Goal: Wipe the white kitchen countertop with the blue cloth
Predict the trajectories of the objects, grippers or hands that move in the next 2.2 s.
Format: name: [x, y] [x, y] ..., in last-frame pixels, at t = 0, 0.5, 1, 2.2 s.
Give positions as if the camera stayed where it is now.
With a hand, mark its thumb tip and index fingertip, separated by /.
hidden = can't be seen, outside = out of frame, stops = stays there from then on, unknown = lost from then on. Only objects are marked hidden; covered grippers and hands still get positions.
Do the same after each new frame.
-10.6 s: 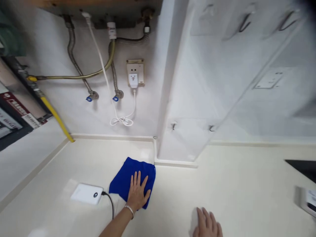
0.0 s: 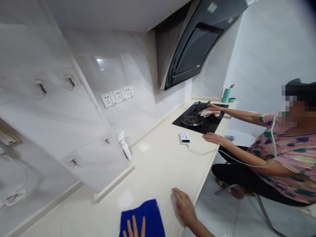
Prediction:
blue cloth: hidden [153, 213] [129, 225] outside
right hand: [181, 203]/[172, 194] [183, 204]/[174, 192] [182, 206]/[175, 196] [183, 208]/[177, 198]

